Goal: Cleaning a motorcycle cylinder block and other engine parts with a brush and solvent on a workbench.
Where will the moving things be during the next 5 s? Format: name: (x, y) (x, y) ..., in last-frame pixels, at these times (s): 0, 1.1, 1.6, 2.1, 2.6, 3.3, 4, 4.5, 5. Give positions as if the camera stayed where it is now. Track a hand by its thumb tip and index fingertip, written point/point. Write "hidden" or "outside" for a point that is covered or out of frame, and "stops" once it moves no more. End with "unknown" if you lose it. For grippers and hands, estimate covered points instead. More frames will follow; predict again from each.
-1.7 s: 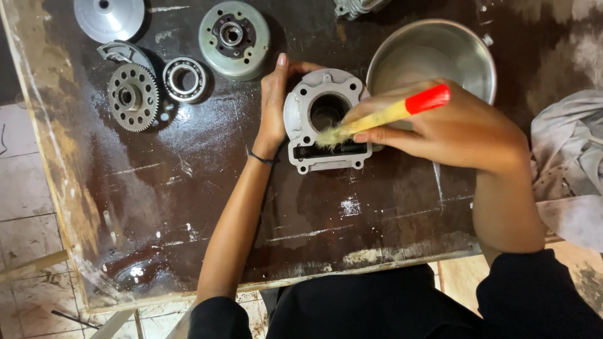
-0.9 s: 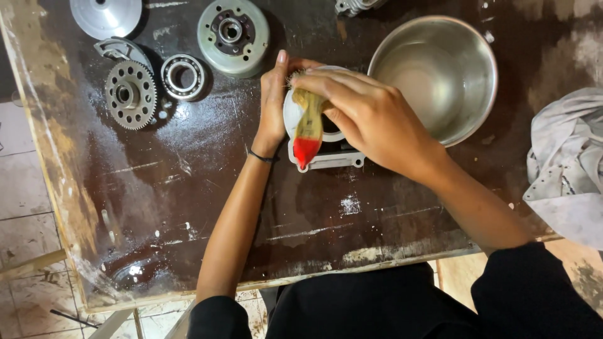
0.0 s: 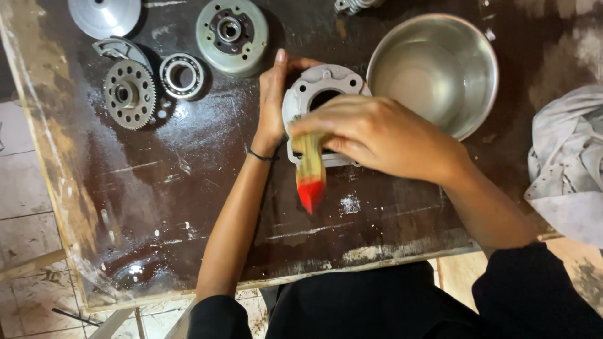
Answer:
yellow paintbrush with red tip: (309, 162) (311, 152) (319, 135) (346, 106) (340, 126) (405, 95) (405, 115) (392, 133) (396, 161)
right hand: (323, 145)/(293, 133) (322, 157)/(302, 142) (319, 166)/(325, 153) (344, 147)/(380, 137) (353, 134)/(320, 121) (371, 117)/(355, 98) (378, 123)/(364, 108) (368, 133)/(355, 123) (375, 186)/(362, 181)

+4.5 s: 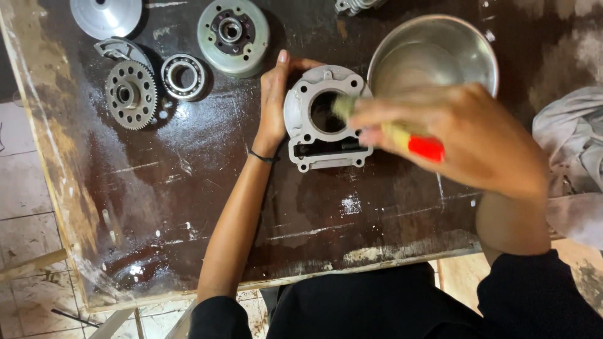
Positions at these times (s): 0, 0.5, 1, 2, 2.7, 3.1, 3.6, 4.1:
yellow paintbrush with red tip: (394, 134) (398, 161) (404, 117) (401, 124) (403, 121) (397, 130) (395, 152) (388, 121)
right hand: (371, 134)/(357, 124) (377, 186)/(364, 182) (378, 124)/(366, 108) (373, 133)/(363, 118) (371, 131)/(361, 120) (372, 138)/(359, 123) (380, 167)/(361, 161) (370, 135)/(354, 119)

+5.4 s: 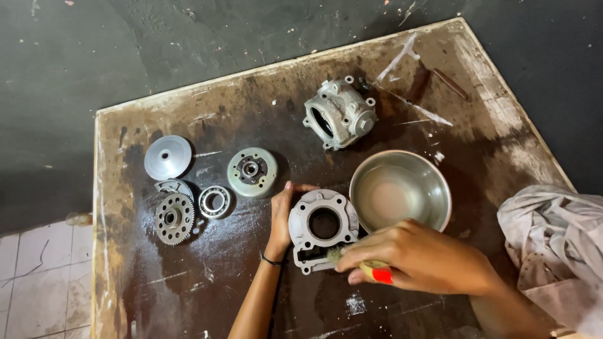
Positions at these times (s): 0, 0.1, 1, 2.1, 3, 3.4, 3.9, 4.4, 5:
yellow paintbrush with red tip: (366, 267) (364, 243) (361, 268) (370, 253) (363, 242) (365, 247) (364, 256) (367, 243) (364, 241)
right hand: (354, 282)/(340, 269) (354, 255)/(339, 244) (354, 284)/(341, 277) (363, 254)/(346, 243) (351, 255)/(335, 234) (357, 247)/(343, 238) (358, 266)/(341, 257) (353, 248)/(335, 237) (357, 249)/(342, 234)

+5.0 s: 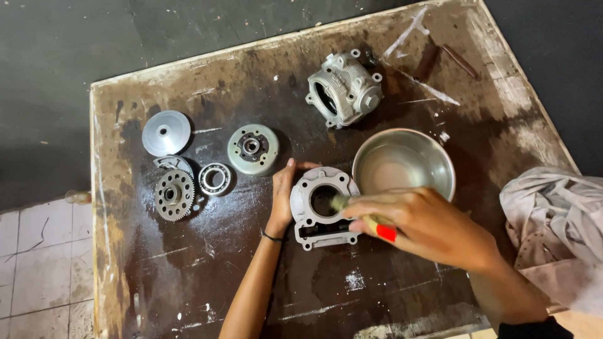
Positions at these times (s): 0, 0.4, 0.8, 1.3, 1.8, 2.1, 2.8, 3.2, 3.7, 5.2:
yellow paintbrush with red tip: (368, 220) (366, 231) (365, 225) (363, 243) (362, 207) (353, 211) (345, 213) (345, 211) (335, 231) (325, 212)
right hand: (361, 228)/(347, 213) (356, 241)/(343, 223) (356, 228)/(341, 217) (358, 256)/(342, 246) (353, 210)/(341, 196) (343, 213)/(333, 198) (336, 215)/(325, 205) (330, 214)/(320, 197) (329, 239)/(310, 225) (320, 224)/(320, 210)

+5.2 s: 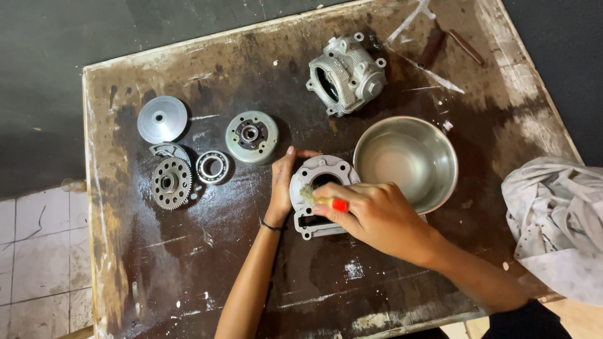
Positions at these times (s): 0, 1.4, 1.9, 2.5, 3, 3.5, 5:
yellow paintbrush with red tip: (326, 201) (331, 230) (332, 240) (340, 232) (335, 229) (338, 232) (336, 237)
right hand: (321, 213)/(321, 199) (337, 238)/(327, 229) (334, 244)/(316, 231) (332, 244)/(321, 226) (332, 238)/(318, 224) (337, 237)/(322, 224) (330, 242)/(319, 227)

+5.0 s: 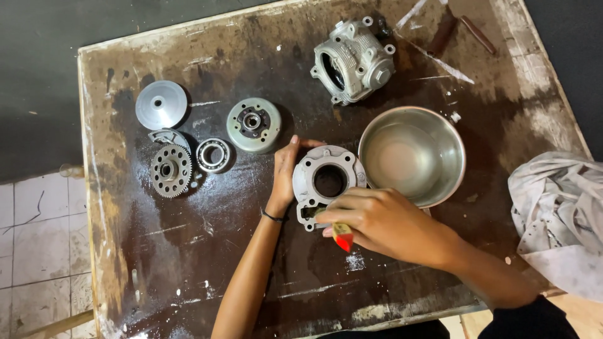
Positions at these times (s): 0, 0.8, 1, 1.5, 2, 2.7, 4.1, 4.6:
yellow paintbrush with red tip: (339, 230) (340, 227) (343, 228) (343, 230) (339, 231) (342, 217) (331, 212) (331, 207)
right hand: (334, 235)/(322, 219) (335, 234)/(323, 220) (337, 235)/(323, 218) (334, 238)/(321, 220) (331, 238)/(321, 221) (344, 230)/(329, 214) (334, 227)/(328, 209) (337, 222)/(325, 208)

